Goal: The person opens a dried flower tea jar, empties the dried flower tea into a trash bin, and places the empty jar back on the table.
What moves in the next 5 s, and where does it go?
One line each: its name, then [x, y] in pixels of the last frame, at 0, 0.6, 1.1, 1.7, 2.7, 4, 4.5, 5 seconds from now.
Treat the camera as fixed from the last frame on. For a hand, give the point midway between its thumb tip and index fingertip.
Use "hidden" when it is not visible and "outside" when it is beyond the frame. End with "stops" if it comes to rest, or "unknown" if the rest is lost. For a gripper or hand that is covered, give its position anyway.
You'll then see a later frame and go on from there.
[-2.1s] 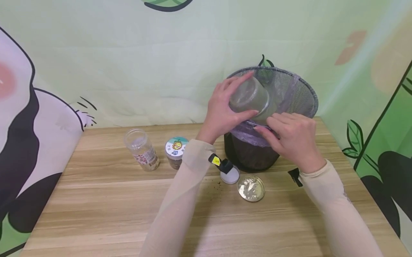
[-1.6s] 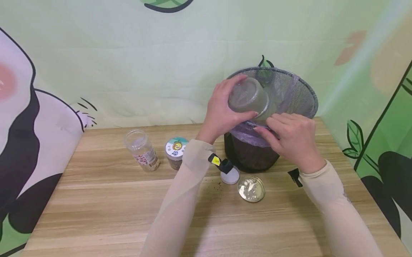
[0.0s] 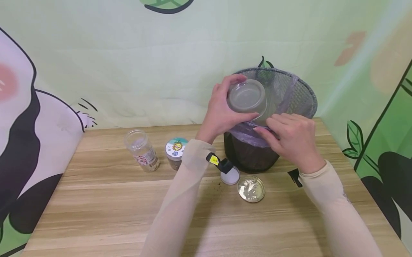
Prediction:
clear plastic jar: [248, 99] [249, 98] [249, 98] [249, 98] [243, 87] [223, 111] [189, 136] [166, 159]
left hand: [246, 98] [246, 98] [246, 97] [245, 95] [235, 86] [217, 114] [185, 138] [165, 160]

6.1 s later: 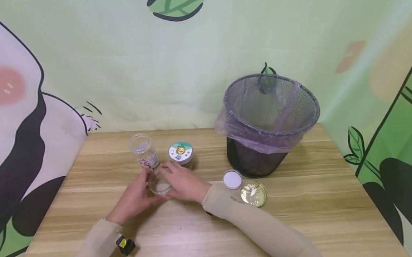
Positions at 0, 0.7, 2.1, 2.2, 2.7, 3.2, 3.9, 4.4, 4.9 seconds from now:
clear jar of dark dried flower tea: [183, 162] [183, 162] [183, 160] [184, 159] [188, 157] [205, 165] [210, 170] stops
jar lid with sunflower sticker: [181, 151] [181, 151] [182, 150] [183, 150] [189, 149] [207, 158] [211, 166] stops
left hand: [162, 180] [159, 176] [180, 152] [181, 151] [191, 152] [210, 162] [217, 169] stops
right hand: [163, 177] [164, 174] [179, 148] [179, 147] [186, 146] [199, 155] [200, 164] [200, 164] [205, 164]

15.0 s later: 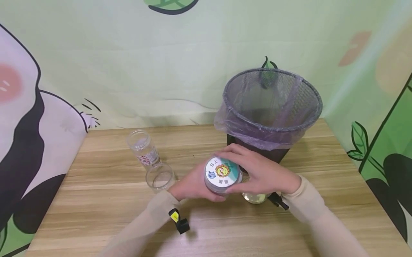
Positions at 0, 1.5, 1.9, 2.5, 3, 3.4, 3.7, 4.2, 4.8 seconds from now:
clear jar of dark dried flower tea: [220, 177] [220, 173] [220, 173] [218, 173] [218, 173] [218, 172] [215, 157] [210, 115] [234, 89]
jar lid with sunflower sticker: [223, 171] [287, 175] [289, 177] [285, 184] stops
left hand: [222, 175] [223, 175] [222, 174] [221, 174] [220, 175] [221, 173] [216, 155] [213, 117] [232, 90]
right hand: [218, 169] [273, 170] [277, 175] [274, 181] [274, 182] [274, 178] [280, 161] [282, 122] [266, 131]

